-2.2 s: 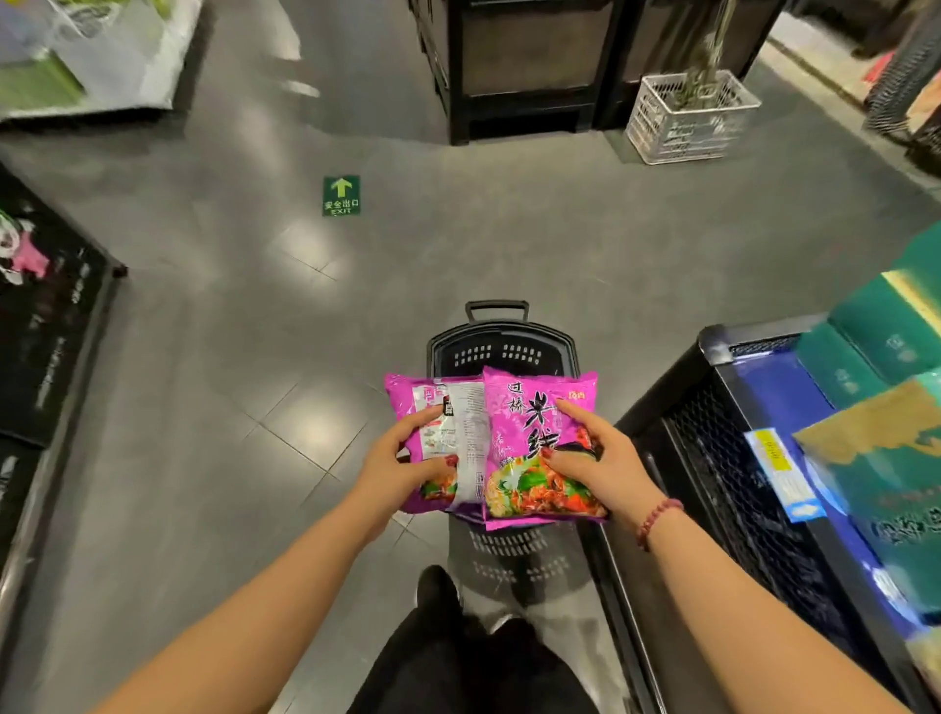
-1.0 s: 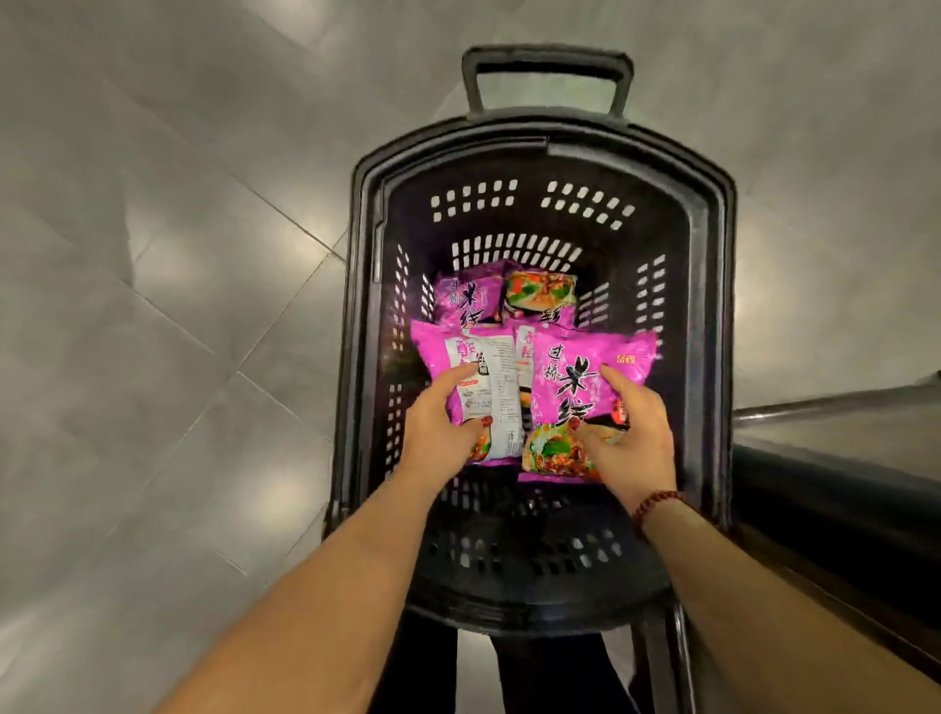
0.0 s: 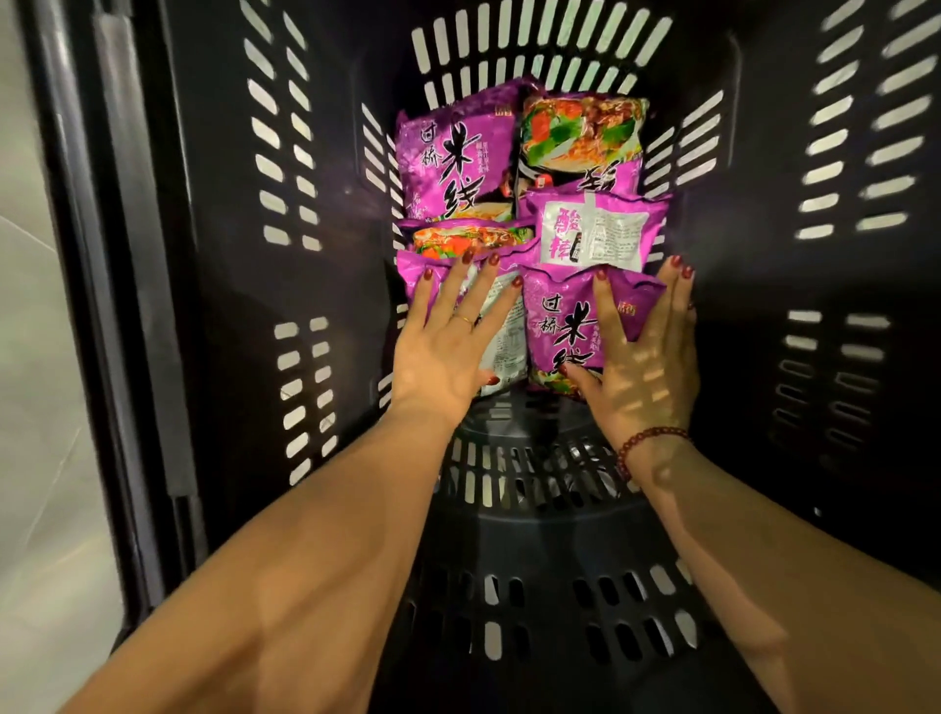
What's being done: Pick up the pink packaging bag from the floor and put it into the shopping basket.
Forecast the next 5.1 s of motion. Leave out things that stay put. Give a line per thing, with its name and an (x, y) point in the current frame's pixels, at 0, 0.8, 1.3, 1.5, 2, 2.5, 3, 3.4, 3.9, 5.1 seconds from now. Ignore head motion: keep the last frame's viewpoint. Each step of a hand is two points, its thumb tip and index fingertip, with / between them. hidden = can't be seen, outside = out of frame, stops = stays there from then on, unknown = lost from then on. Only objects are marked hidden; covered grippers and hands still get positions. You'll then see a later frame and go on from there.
pink noodle bag: (584, 327) (746, 487) hidden hidden hidden hidden hidden hidden hidden hidden
left hand: (498, 356)/(511, 270) (595, 470)/(708, 217) unknown
right hand: (566, 361)/(613, 271) (805, 464)/(934, 274) unknown

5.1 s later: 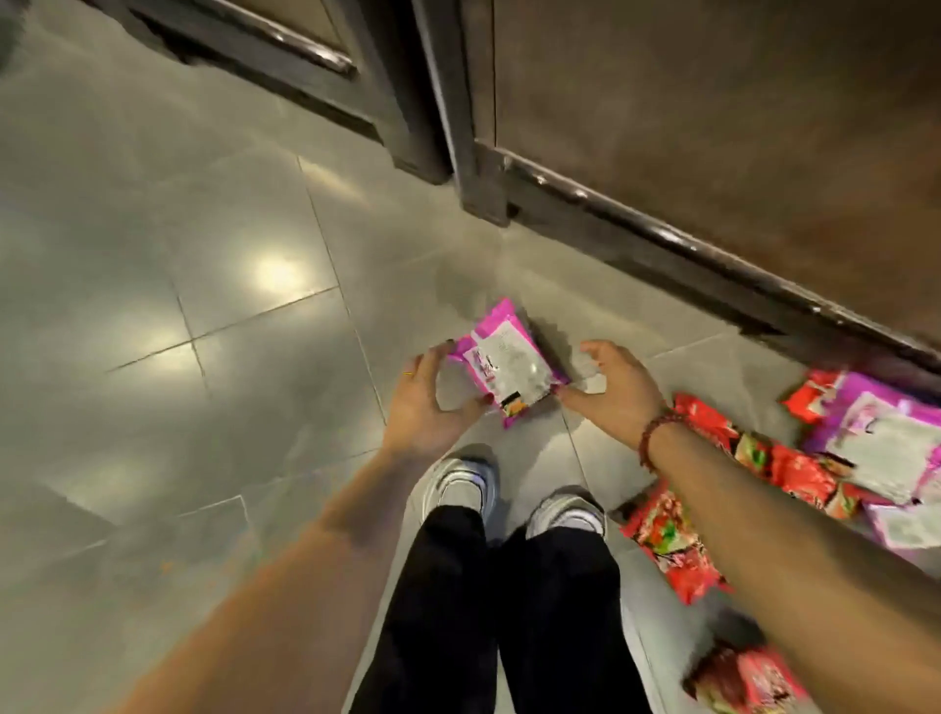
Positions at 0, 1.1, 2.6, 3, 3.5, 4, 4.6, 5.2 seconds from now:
pink noodle bag: (507, 362) (645, 396) (761, 401) hidden hidden hidden hidden hidden
pink noodle bag: (882, 439) (882, 439) outside hidden hidden hidden hidden hidden
left hand: (489, 400)/(457, 348) (644, 424)/(638, 396) (808, 479)/(768, 413) unknown
right hand: (555, 397)/(579, 352) (664, 440)/(662, 437) outside unknown

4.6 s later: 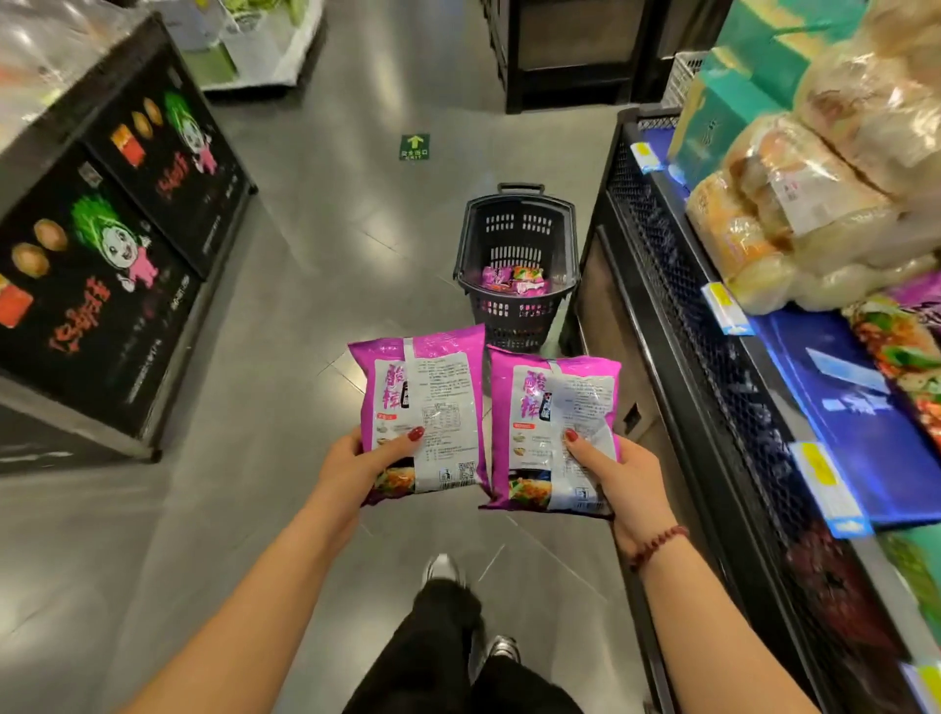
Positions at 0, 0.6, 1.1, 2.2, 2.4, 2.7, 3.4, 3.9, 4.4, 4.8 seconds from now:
pink noodle bag: (423, 414) (458, 252) (474, 189) (499, 274) (497, 302) (493, 326) (496, 328) (498, 337) (498, 337) hidden
pink noodle bag: (553, 433) (547, 246) (554, 174) (540, 256) (534, 285) (527, 312) (527, 308) (527, 316) (527, 316) hidden
left hand: (423, 438)/(413, 429) (459, 232)/(447, 230) (480, 164)/(471, 162) (499, 250)/(492, 249) (497, 279)/(492, 277) (494, 304)/(489, 304) (505, 317)/(508, 292) (505, 301)/(509, 285) (514, 207)/(518, 199) (527, 183)/(542, 180)
right hand: (565, 439)/(565, 433) (553, 237)/(554, 238) (557, 166)/(559, 168) (541, 250)/(544, 250) (535, 279)/(539, 282) (527, 307)/(529, 313) (517, 321)/(519, 291) (521, 304)/(526, 287) (534, 218)/(544, 213) (558, 197)/(578, 193)

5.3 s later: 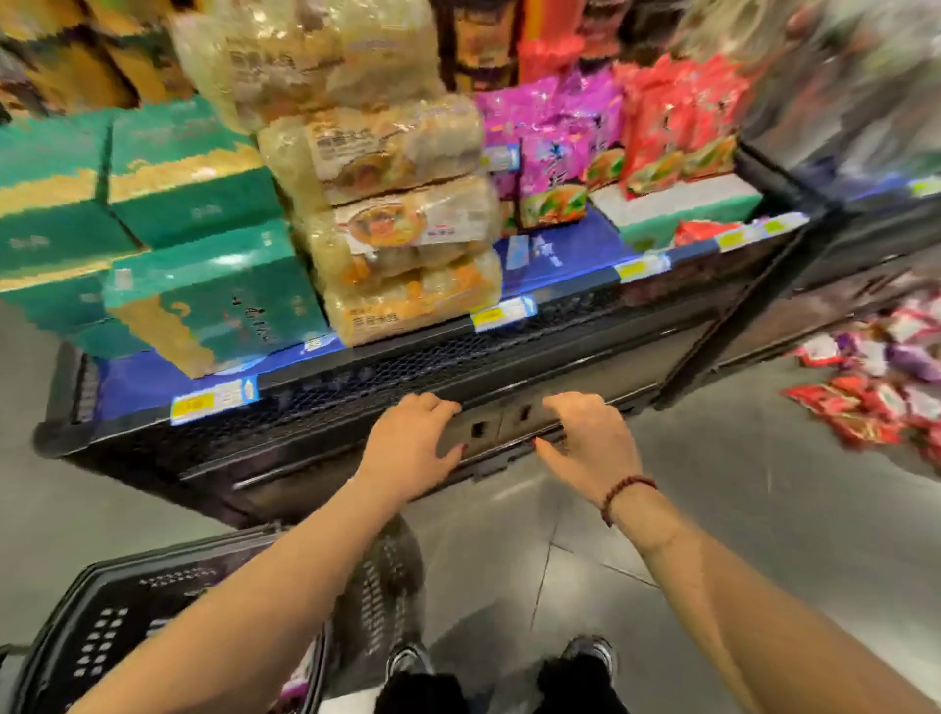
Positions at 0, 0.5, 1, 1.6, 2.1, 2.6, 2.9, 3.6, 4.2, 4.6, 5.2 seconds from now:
left hand: (466, 441)/(463, 400) (903, 432)/(901, 389) outside outside outside outside outside outside outside outside outside
right hand: (541, 460)/(546, 419) outside outside outside outside outside outside outside outside outside outside

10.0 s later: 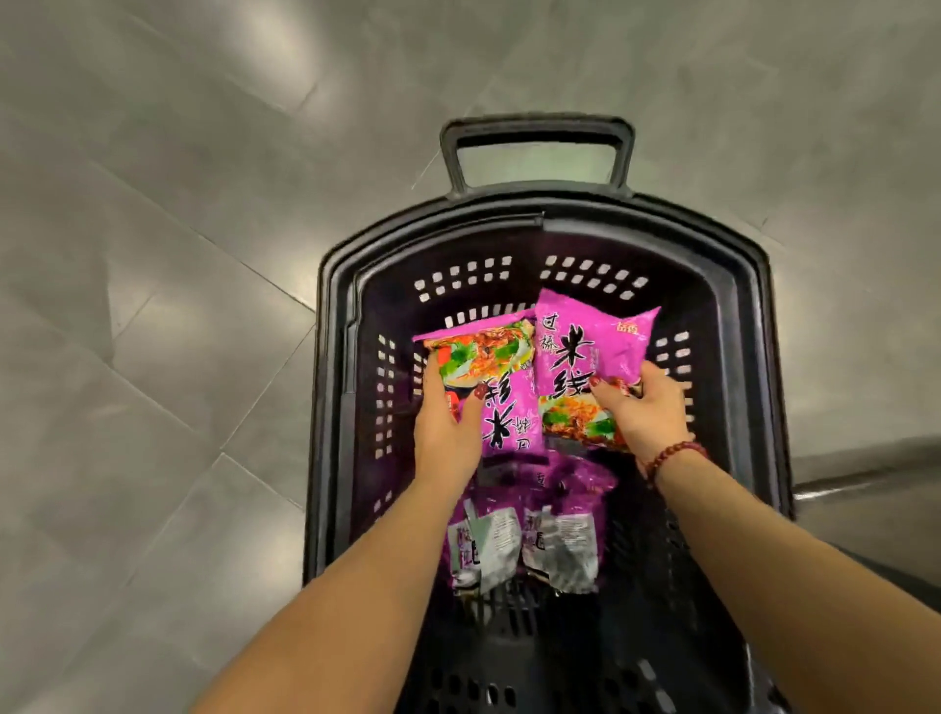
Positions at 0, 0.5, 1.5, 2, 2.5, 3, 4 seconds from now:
pink noodle bag: (487, 381) (473, 369) (465, 350) (465, 350) hidden hidden hidden
pink noodle bag: (588, 368) (555, 362) (556, 373) (556, 373) hidden hidden hidden
left hand: (474, 391)/(436, 346) (464, 366)/(427, 331) (506, 433)/(512, 382) unknown
right hand: (592, 382)/(596, 368) (559, 365)/(590, 338) (578, 442)/(602, 389) unknown

